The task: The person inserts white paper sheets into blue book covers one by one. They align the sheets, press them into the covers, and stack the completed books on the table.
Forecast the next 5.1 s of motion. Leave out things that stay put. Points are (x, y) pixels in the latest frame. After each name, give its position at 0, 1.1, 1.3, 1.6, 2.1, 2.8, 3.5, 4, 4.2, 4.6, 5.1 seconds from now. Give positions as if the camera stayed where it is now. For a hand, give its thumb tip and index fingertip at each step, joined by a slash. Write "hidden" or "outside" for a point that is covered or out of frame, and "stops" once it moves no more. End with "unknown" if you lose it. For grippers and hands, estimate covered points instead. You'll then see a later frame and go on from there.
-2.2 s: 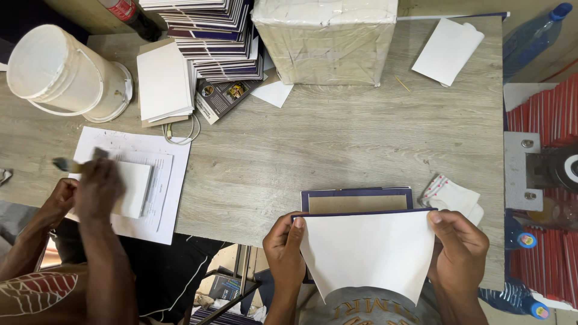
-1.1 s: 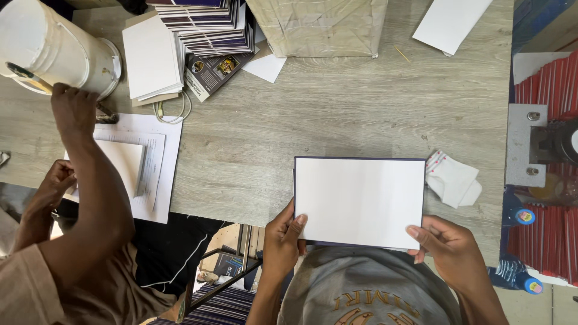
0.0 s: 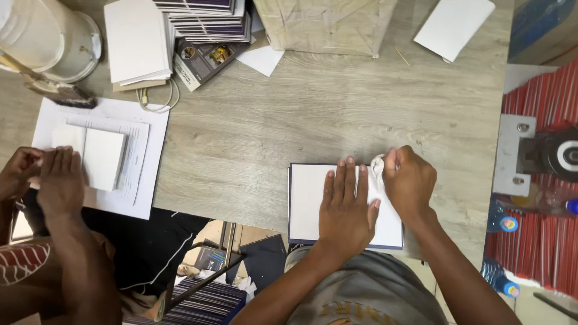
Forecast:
blue book cover lined with white paper: (346, 206) (346, 206) (346, 206) (346, 206) (346, 206) (350, 213) (359, 108) stops
white paper sheet: hidden (191, 146) (191, 146) (191, 146) (191, 146) (191, 146) (192, 147) (294, 214) (294, 270) (350, 229) (344, 219)
white wiping cloth: (381, 172) (328, 167) (316, 227) (415, 190) (416, 228) (435, 235) stops
left hand: (379, 207)/(363, 174) (397, 252)/(393, 222) (396, 262)/(391, 213) (310, 197)/(319, 172) (265, 173)/(299, 159) (310, 214)/(279, 183) (162, 136)/(162, 137) (100, 179)/(90, 165) (295, 243)/(295, 245) (290, 207)/(283, 210) (299, 199)/(283, 179)
right hand: (395, 163)/(399, 180) (296, 175)/(308, 185) (294, 251)/(302, 255) (408, 201)/(402, 199) (419, 237)/(421, 254) (397, 213)/(417, 187) (415, 111)/(425, 97) (330, 221)/(319, 212) (330, 273)/(327, 269) (419, 213)/(418, 214) (390, 206)/(403, 182)

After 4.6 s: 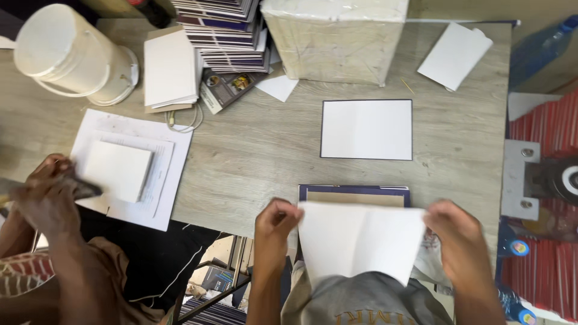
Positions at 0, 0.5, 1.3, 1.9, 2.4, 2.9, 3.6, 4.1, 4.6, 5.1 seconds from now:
plain blue book cover with white lettering: (354, 212) (354, 220) (360, 246) (359, 252) (362, 257) (361, 258) (349, 227) (356, 220) stops
white paper sheet: (360, 242) (355, 233) (361, 253) (359, 259) (361, 263) (361, 263) (349, 229) (356, 220) stops
white wiping cloth: (432, 253) (432, 253) (432, 253) (432, 253) (432, 253) (432, 253) (432, 253) (432, 253) (441, 249) (397, 180)
left hand: (303, 220)/(297, 223) (311, 214)/(296, 194) (297, 224)/(302, 231) (293, 227)/(298, 229) (299, 228)/(289, 253) (297, 228)/(298, 245) (288, 212)/(292, 221) (377, 241)/(355, 201) (357, 218)/(328, 186) (399, 262)/(376, 220)
right hand: (428, 227)/(427, 228) (400, 222)/(412, 199) (424, 221)/(423, 223) (422, 230)/(428, 229) (425, 233)/(430, 233) (425, 233)/(426, 235) (403, 246)/(410, 249) (398, 256)/(423, 267) (431, 264)/(445, 253) (398, 186)/(412, 203)

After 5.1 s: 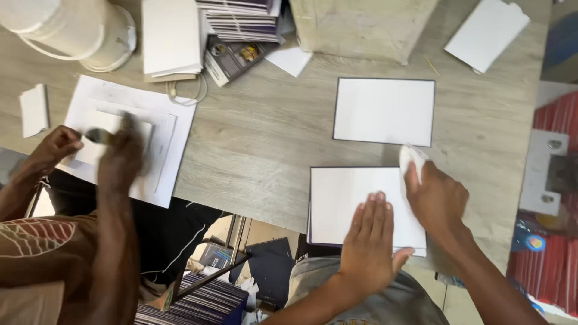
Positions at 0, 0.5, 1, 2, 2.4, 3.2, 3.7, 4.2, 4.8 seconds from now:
plain blue book cover with white lettering: (367, 207) (367, 207) (367, 207) (366, 207) (390, 156) (392, 103) (391, 101) (377, 112) (371, 116)
white wiping cloth: (413, 164) (305, 222) (390, 210) (435, 207) (451, 206) stops
left hand: (411, 250)/(388, 206) (405, 264)/(403, 236) (360, 243)/(370, 222) (325, 196)/(303, 172) (315, 158)/(319, 137) (357, 109)/(361, 101) (342, 109)/(347, 105) (340, 103)/(334, 102) (306, 162)/(303, 154)
right hand: (411, 171)/(424, 189) (313, 226)/(323, 221) (380, 223)/(379, 229) (425, 198)/(433, 177) (459, 163)/(475, 155) (419, 113)/(434, 100) (431, 111)/(433, 109) (421, 118)/(424, 124) (435, 177)/(442, 166)

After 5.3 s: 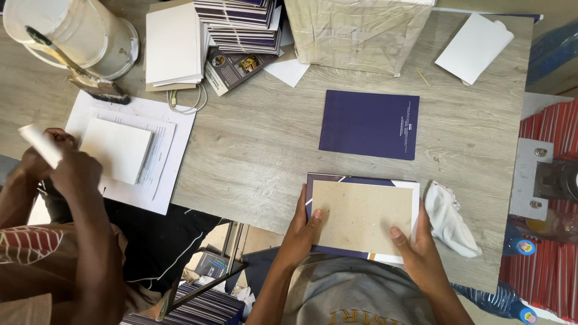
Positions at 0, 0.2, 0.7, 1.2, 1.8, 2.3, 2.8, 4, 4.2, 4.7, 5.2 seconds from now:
blue and white patterned book cover: (361, 218) (355, 219) (360, 220) (361, 219) (361, 219) (361, 219) (361, 214) (372, 242) (377, 246) (384, 252) (371, 233)
white paper sheet: (42, 145) (42, 145) (42, 145) (219, 149) (296, 233) (362, 274) (367, 217) (386, 249) (388, 253) (390, 259) (374, 238)
left hand: (318, 214)/(304, 189) (313, 212)/(302, 190) (302, 203)/(301, 186) (219, 136)/(217, 130) (293, 212)/(296, 208) (300, 218)/(292, 220) (323, 204)/(303, 182) (313, 212)/(314, 197) (316, 213)/(321, 205) (316, 220)/(322, 209) (299, 207)/(307, 202)
right hand: (395, 232)/(412, 196) (389, 235)/(408, 198) (416, 229)/(410, 205) (469, 222)/(461, 208) (371, 229)/(373, 214) (436, 255)/(429, 256) (409, 215)/(421, 201) (446, 222)/(438, 212) (448, 222)/(439, 214) (458, 223)/(451, 215) (438, 232)/(427, 231)

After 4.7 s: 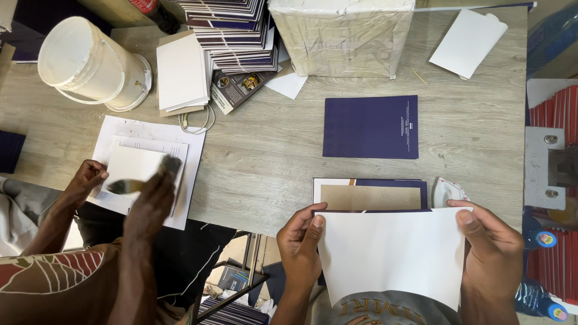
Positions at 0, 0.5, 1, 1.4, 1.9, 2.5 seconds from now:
blue and white patterned book cover: (391, 250) (378, 232) (381, 199) (366, 214) stops
white paper sheet: (392, 255) (379, 236) (381, 199) (366, 214) stops
white wiping cloth: (450, 195) (450, 195) (450, 195) (450, 195) (432, 232) (347, 172)
left hand: (320, 223)/(327, 211) (304, 211)/(312, 206) (320, 231)/(325, 212) (314, 236)/(300, 219) (410, 222)/(379, 186) (437, 285)/(416, 245)
right hand: (462, 215)/(456, 208) (445, 226)/(435, 226) (436, 248)/(427, 232) (431, 262)/(448, 224) (436, 230)/(432, 227) (364, 190)/(365, 200)

